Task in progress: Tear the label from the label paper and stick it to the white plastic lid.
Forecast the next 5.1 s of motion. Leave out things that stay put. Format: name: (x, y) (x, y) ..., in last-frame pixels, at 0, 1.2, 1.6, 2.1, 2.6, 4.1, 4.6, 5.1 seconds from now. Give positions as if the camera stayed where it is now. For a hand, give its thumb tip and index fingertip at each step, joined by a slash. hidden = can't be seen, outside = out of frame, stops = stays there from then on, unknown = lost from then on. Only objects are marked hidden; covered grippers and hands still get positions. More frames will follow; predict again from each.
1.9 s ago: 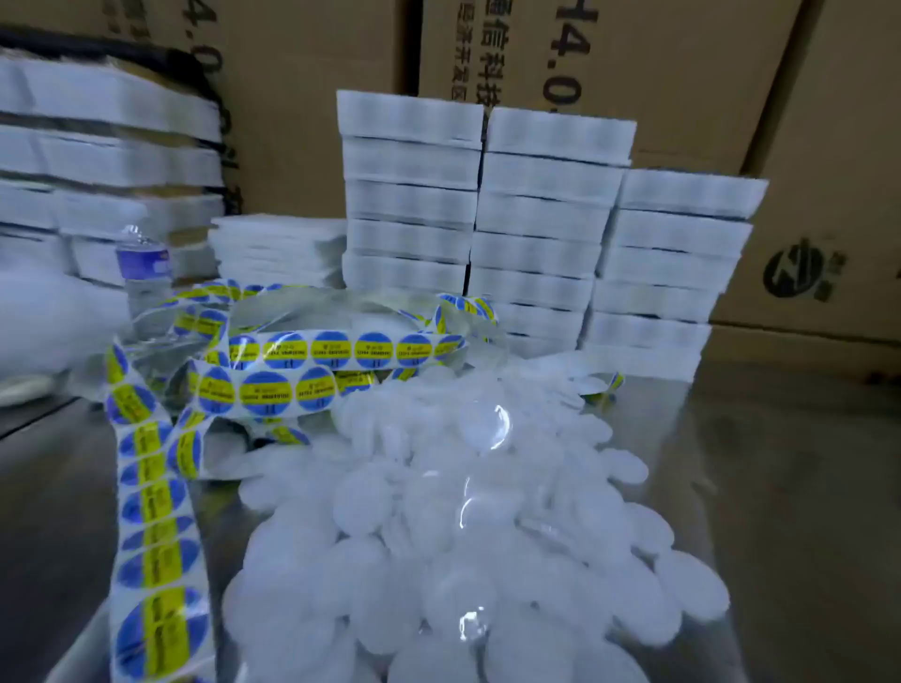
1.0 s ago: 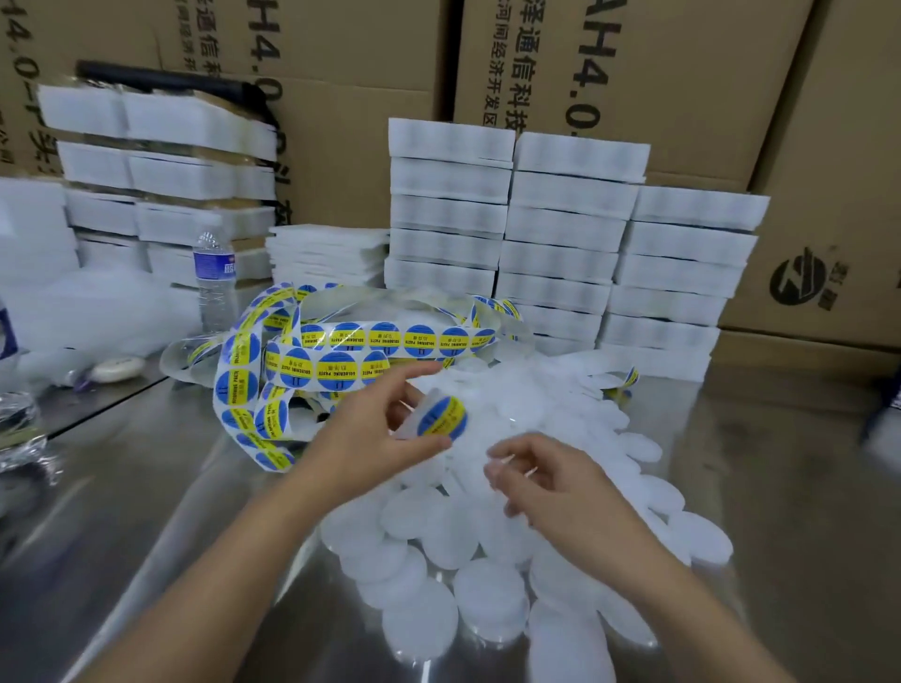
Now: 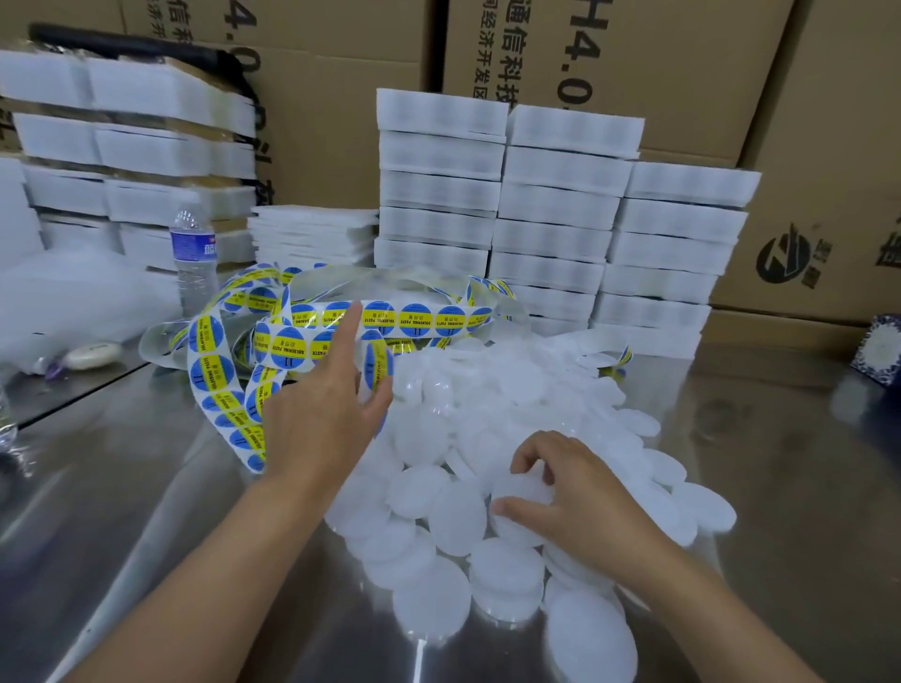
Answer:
long strip of label backing paper: (363, 363) (443, 398) (450, 412) (457, 410) (390, 396) (425, 407) stops
round blue and yellow label: (376, 363) (493, 462) (505, 474) (502, 479) (537, 408) (528, 436) (515, 441) (510, 442)
white plastic lid: (521, 500) hidden hidden hidden hidden (516, 442) stops
round blue and yellow label: hidden (460, 405) (480, 421) (482, 419) (407, 404) (461, 453) stops
left hand: (388, 371)/(353, 298) (487, 463)/(490, 397) (490, 481)/(510, 419) (496, 483)/(511, 411) (417, 404)/(433, 363) (487, 431)/(497, 440) stops
right hand: (487, 500)/(512, 476) (534, 460)/(545, 452) (504, 465)/(492, 440) (512, 463)/(508, 458) (545, 416)/(550, 412) (549, 419)/(547, 427) (539, 423)/(534, 421) (543, 425)/(538, 421)

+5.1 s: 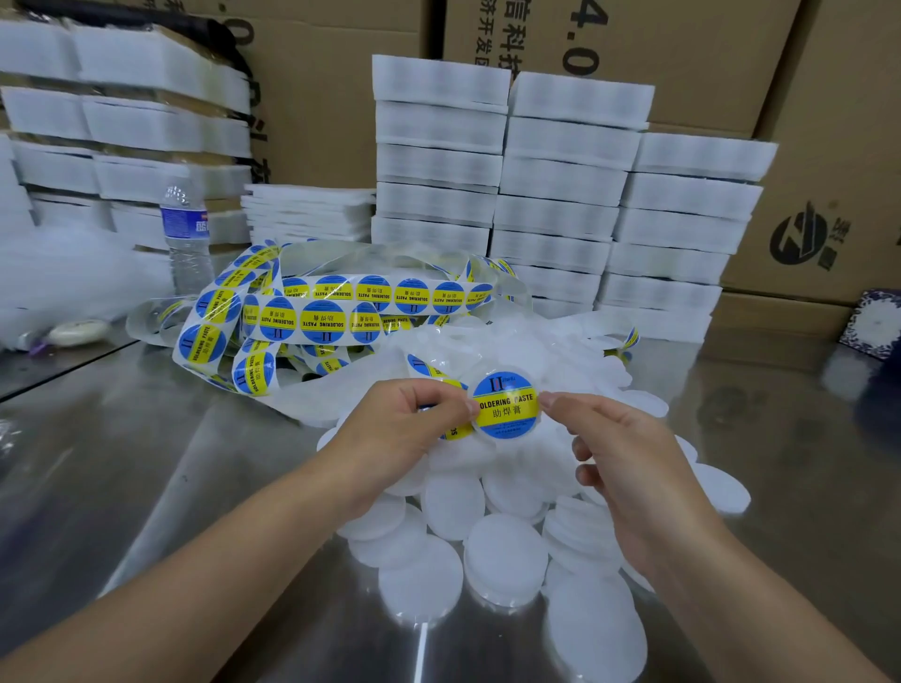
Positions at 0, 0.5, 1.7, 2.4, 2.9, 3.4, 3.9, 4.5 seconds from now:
long strip of label backing paper: (418, 370) (433, 366) (450, 383) (428, 364) (432, 362) (437, 366) (447, 380) (462, 403)
round blue and yellow label: (504, 404) (527, 402) (535, 428) (746, 419) (745, 470) (776, 481) stops
white plastic lid: (504, 404) (527, 402) (535, 428) (746, 422) (745, 472) (775, 485) stops
round blue and yellow label: (455, 427) (468, 429) (478, 449) (457, 401) (469, 401) (476, 415) (482, 434) (488, 456)
round blue and yellow label: (429, 370) (447, 369) (464, 388) (426, 352) (432, 356) hidden hidden (480, 407)
left hand: (477, 397)/(488, 413) (504, 405)/(512, 413) (513, 437)/(516, 455) (500, 445)/(506, 383) (505, 469)/(517, 385) (493, 444)/(529, 365) (499, 460)/(514, 350) (494, 383)/(512, 370)
right hand: (542, 394)/(537, 388) (516, 400)/(511, 391) (551, 379)/(528, 437) (740, 410)/(736, 412) (749, 449)/(784, 439) (510, 410)/(515, 379) (498, 426)/(494, 405) (499, 426)/(495, 429)

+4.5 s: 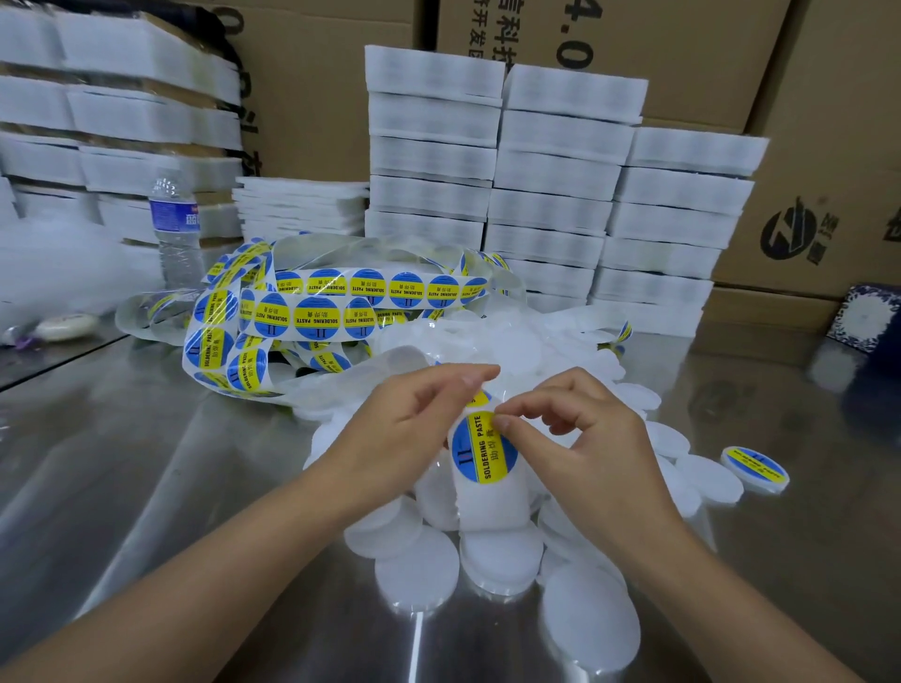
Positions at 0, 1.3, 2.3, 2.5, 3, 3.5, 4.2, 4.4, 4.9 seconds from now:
long strip of label backing paper: (458, 394) (441, 382) (465, 435) (466, 428) (470, 431) stops
round blue and yellow label: (484, 446) (704, 386) (515, 305) (519, 316) (524, 371) (506, 386) stops
white plastic lid: (710, 479) (692, 466) (505, 401) (498, 383) (499, 390) stops
round blue and yellow label: (476, 399) (449, 380) (470, 435) (475, 424) (481, 430) stops
left hand: (490, 375)/(507, 361) (432, 364)/(471, 337) (491, 408)/(492, 442) (486, 396)/(482, 432) (493, 406)/(502, 426) (501, 401)/(506, 424) (495, 401)/(505, 425) (495, 401)/(504, 424) (497, 410)/(504, 436)
right hand: (494, 417)/(491, 420) (675, 467)/(696, 377) (485, 431)/(512, 330) (530, 384)/(534, 336) (559, 363)/(556, 365) (538, 373)/(534, 378) (536, 377)/(529, 379) (537, 378)/(531, 374) (532, 364)/(518, 376)

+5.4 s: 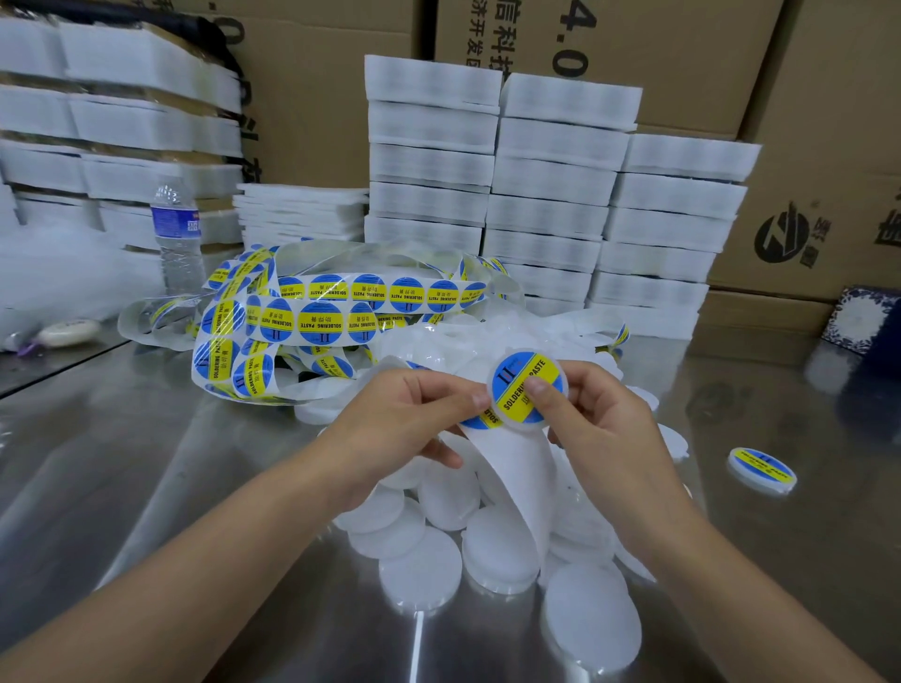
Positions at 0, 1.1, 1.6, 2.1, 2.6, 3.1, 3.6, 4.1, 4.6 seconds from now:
long strip of label backing paper: (476, 423) (485, 453) (486, 454) (467, 415) (420, 364) (457, 375) (466, 422) (457, 384) (433, 425)
round blue and yellow label: (528, 389) (540, 424) (541, 427) (522, 407) (730, 435) (726, 448) (720, 472) stops
white plastic lid: (528, 390) (540, 426) (541, 428) (522, 408) (727, 439) (724, 453) (719, 476) stops
round blue and yellow label: (480, 418) (489, 450) (487, 449) (467, 411) (445, 388) (476, 417) (480, 427) (464, 436) (460, 469)
round blue and yellow label: hidden hidden hidden hidden (412, 352) (455, 369) (462, 376) (469, 383) hidden
left hand: (489, 396)/(508, 403) (497, 426)/(518, 435) (498, 426)/(518, 437) (470, 387)/(499, 391) (449, 396)/(404, 292) (478, 432)/(493, 317) (474, 435)/(508, 336) (448, 347)/(451, 307) (448, 353)/(415, 337)
right hand: (526, 377)/(524, 377) (522, 382)/(539, 426) (551, 371)/(541, 426) (534, 375)/(520, 386) (729, 437)/(747, 427) (629, 376)/(627, 369) (499, 417)/(492, 406) (497, 431)/(497, 434) (487, 444)/(485, 447)

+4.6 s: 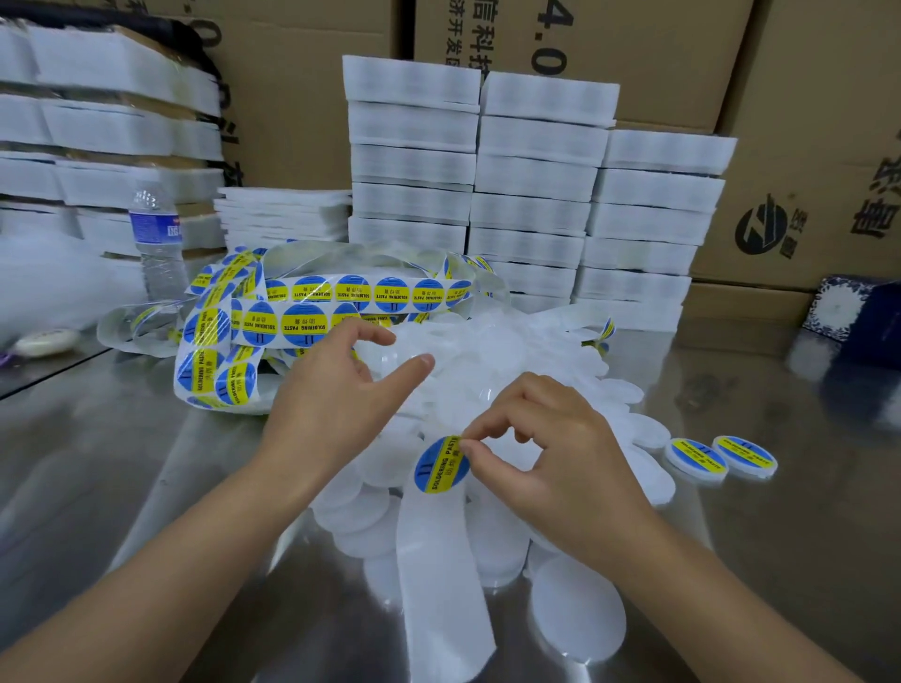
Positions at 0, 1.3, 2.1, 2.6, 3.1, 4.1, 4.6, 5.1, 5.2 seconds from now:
long strip of label backing paper: (415, 423) (372, 358) (353, 378) (393, 391) (446, 440) (439, 415) stops
round blue and yellow label: (442, 465) (438, 390) (423, 439) (489, 304) (482, 311) (492, 372) (483, 375) (477, 377) (477, 379)
white plastic lid: (493, 542) (493, 542) (486, 547) (497, 449) (490, 432) (477, 382) stops
round blue and yellow label: hidden (370, 354) (356, 374) (394, 391) (448, 437) (444, 412) stops
left hand: (428, 350)/(395, 335) (347, 342)/(385, 318) (339, 350)/(388, 334) (376, 373)/(429, 367) (490, 418)/(499, 421) (458, 376)/(473, 384) stops
right hand: (468, 439)/(466, 442) (460, 531)/(447, 414) (473, 596)/(426, 440) (460, 473)/(502, 331) (445, 467)/(485, 334) (525, 365)/(521, 375) (517, 365)/(513, 369) (517, 365)/(514, 371) (520, 359)/(518, 375)

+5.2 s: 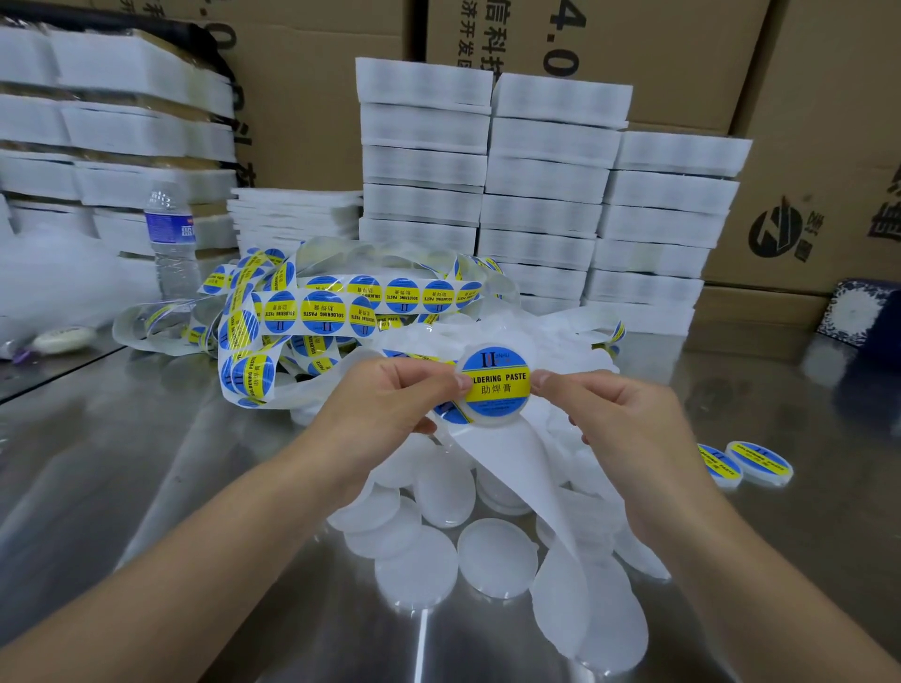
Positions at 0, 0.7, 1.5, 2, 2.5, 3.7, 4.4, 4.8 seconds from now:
long strip of label backing paper: (450, 414) (461, 381) (469, 391) (461, 387) (459, 425) (459, 394) stops
round blue and yellow label: (494, 382) (537, 401) (543, 422) (526, 422) (508, 404) (766, 461) stops
white plastic lid: (493, 384) (533, 402) (539, 423) (523, 423) (508, 406) (765, 464) stops
round blue and yellow label: (453, 411) (489, 429) (480, 421) hidden hidden (473, 406) (478, 416) (483, 421)
left hand: (468, 373)/(488, 385) (505, 416)/(522, 406) (512, 459)/(532, 428) (495, 428)/(522, 402) (476, 402)/(500, 401) (473, 418)/(495, 358) (479, 424)/(510, 387) (475, 424)/(508, 377)
right hand: (534, 362)/(533, 378) (509, 385)/(506, 383) (513, 386)/(560, 440) (539, 368)/(523, 426) (520, 376)/(510, 427) (569, 367)/(563, 349) (505, 407)/(497, 399) (507, 408)/(502, 405)

